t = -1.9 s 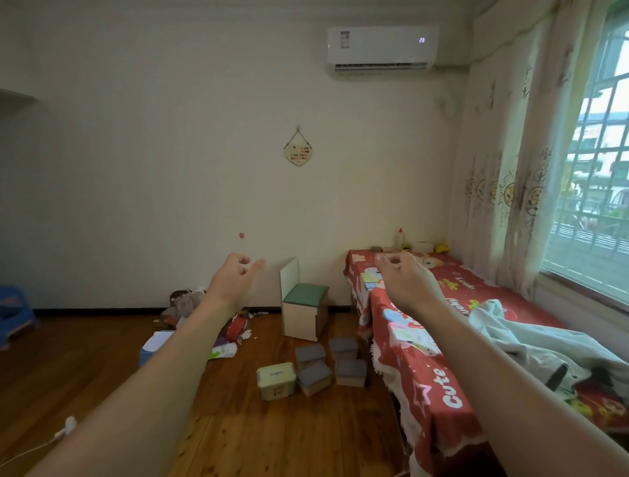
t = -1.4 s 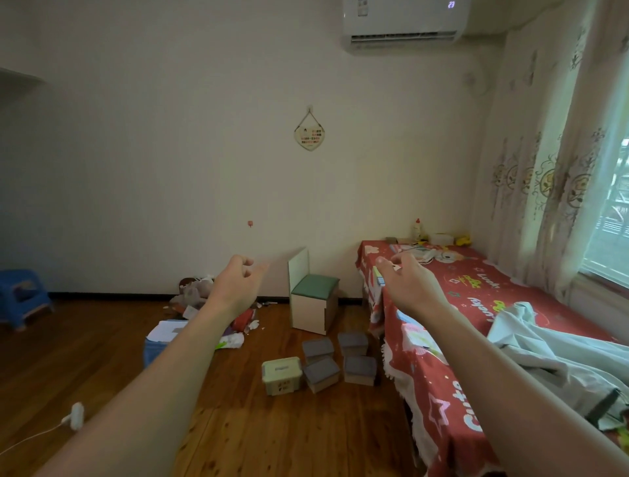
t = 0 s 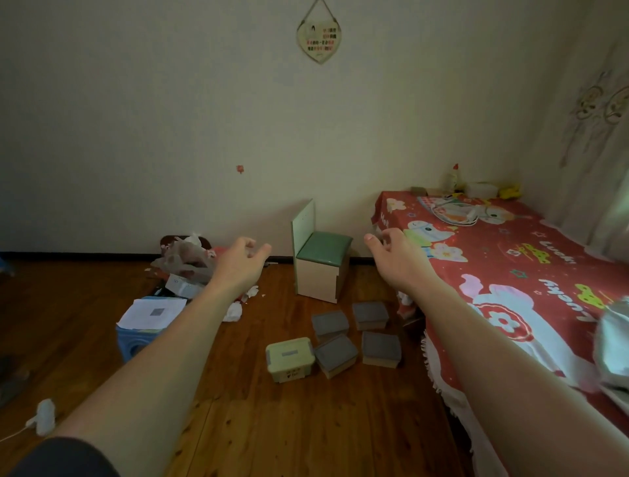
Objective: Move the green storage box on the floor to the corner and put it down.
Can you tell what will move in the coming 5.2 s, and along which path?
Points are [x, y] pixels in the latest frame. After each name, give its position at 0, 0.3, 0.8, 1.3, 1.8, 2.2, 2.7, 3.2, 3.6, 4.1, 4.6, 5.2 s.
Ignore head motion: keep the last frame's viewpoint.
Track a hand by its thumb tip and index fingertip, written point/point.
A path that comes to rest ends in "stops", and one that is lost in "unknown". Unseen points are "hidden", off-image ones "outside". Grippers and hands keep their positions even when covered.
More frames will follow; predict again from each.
green storage box: [290, 358] [290, 358] [290, 358] [290, 358] [290, 358] [290, 358] [290, 358] [290, 358] [290, 358] [290, 370] [289, 356] [296, 280]
left hand: [268, 242]/[255, 240] [295, 225]/[283, 225] [294, 227]/[285, 231] [276, 234]/[270, 239] [269, 252]/[264, 258] [276, 260]/[270, 266] [281, 285]/[276, 291] [277, 322]/[269, 328] [277, 340]/[264, 343] [276, 354]/[266, 353] [275, 338]/[267, 338] [280, 263]/[273, 266]
right hand: [367, 232]/[381, 231] [379, 211]/[391, 208] [361, 214]/[371, 214] [325, 222]/[336, 224] [310, 246]/[320, 248] [312, 254]/[320, 259] [316, 281]/[321, 286] [309, 319]/[316, 322] [302, 336]/[312, 335] [301, 348]/[312, 342] [302, 334]/[312, 331] [310, 264]/[320, 261]

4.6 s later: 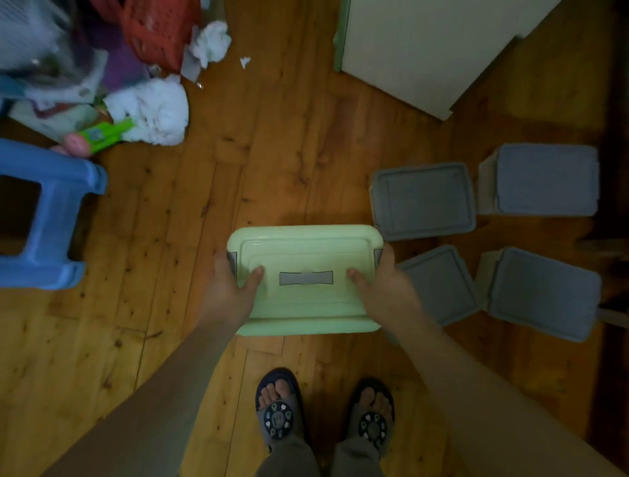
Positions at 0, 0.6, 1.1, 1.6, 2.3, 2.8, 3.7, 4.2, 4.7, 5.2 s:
green storage box: [306, 279] [400, 35] hidden hidden hidden hidden hidden hidden hidden hidden
right hand: [351, 264]/[383, 242] outside unknown

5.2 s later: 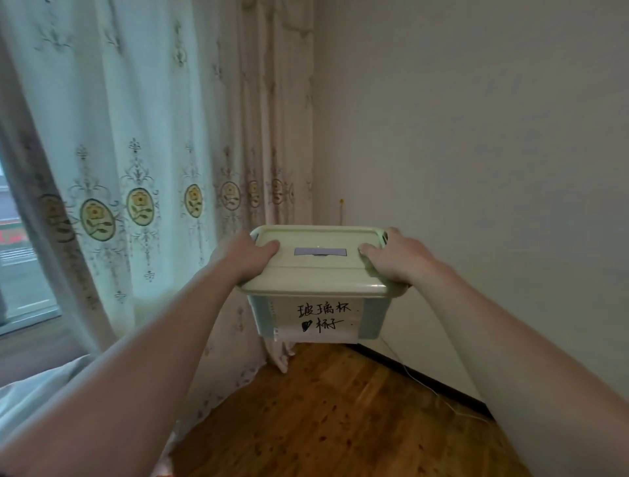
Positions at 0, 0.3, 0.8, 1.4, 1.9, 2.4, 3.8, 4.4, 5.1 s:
green storage box: [320, 279] [354, 273] [340, 251] [330, 241] [344, 232] [331, 228] [330, 226] [326, 244] [329, 285]
left hand: [275, 238]/[252, 244] [315, 238]/[291, 238] [317, 229]/[298, 228] [313, 228]/[298, 227] [325, 228]/[312, 230] [318, 228]/[307, 229] [321, 249]/[316, 249] [320, 273]/[315, 271] [319, 310]/[315, 307]
right hand: [362, 241]/[387, 231] [391, 245]/[412, 239] [372, 235]/[390, 234] [356, 232]/[371, 231] [360, 228]/[371, 228] [347, 228]/[358, 228] [342, 251]/[350, 252] [339, 277]/[348, 276] [336, 316]/[344, 317]

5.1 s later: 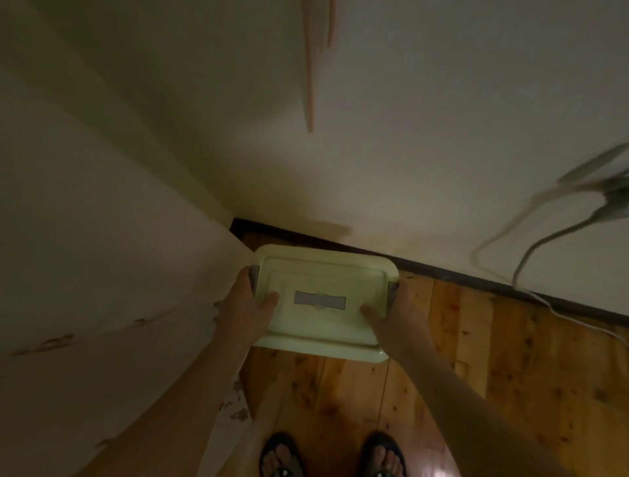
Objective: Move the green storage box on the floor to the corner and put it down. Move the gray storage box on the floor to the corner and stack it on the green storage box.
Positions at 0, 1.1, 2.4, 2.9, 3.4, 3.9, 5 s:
left hand: [278, 289]/[251, 264] [294, 269]/[277, 252] [292, 265]/[265, 242] [266, 213]/[228, 177] unknown
right hand: [362, 304]/[389, 284] [351, 286]/[371, 275] [373, 283]/[392, 273] [417, 234]/[450, 206] unknown

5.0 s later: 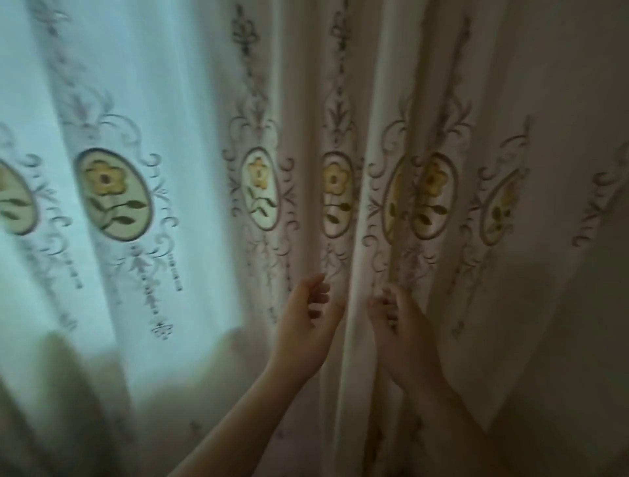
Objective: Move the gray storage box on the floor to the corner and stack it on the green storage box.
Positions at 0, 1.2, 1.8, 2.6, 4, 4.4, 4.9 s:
right hand: [372, 297]/[377, 279] outside unknown

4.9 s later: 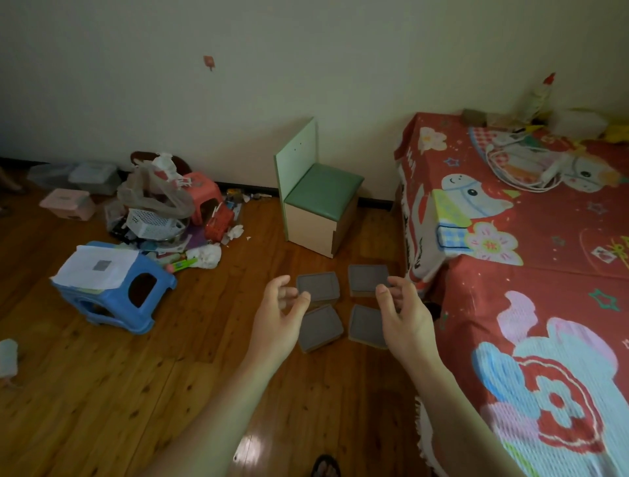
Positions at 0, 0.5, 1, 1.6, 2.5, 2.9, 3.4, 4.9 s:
gray-lidded storage box: [319, 328] [319, 328] [319, 328] [319, 328] [316, 329] [313, 329] [314, 293] [322, 93]
left hand: [305, 291]/[290, 275] [297, 250]/[287, 244] [284, 248]/[274, 249] [299, 288]/[292, 290] [308, 324]/[295, 326] [303, 325]/[291, 323] [304, 286]/[288, 281] [289, 60]/[275, 60]
right hand: [383, 284]/[388, 275] [357, 247]/[364, 243] [335, 240]/[343, 240] [338, 279]/[343, 278] [324, 311]/[336, 304] [324, 311]/[332, 305] [330, 277]/[337, 270] [354, 60]/[369, 58]

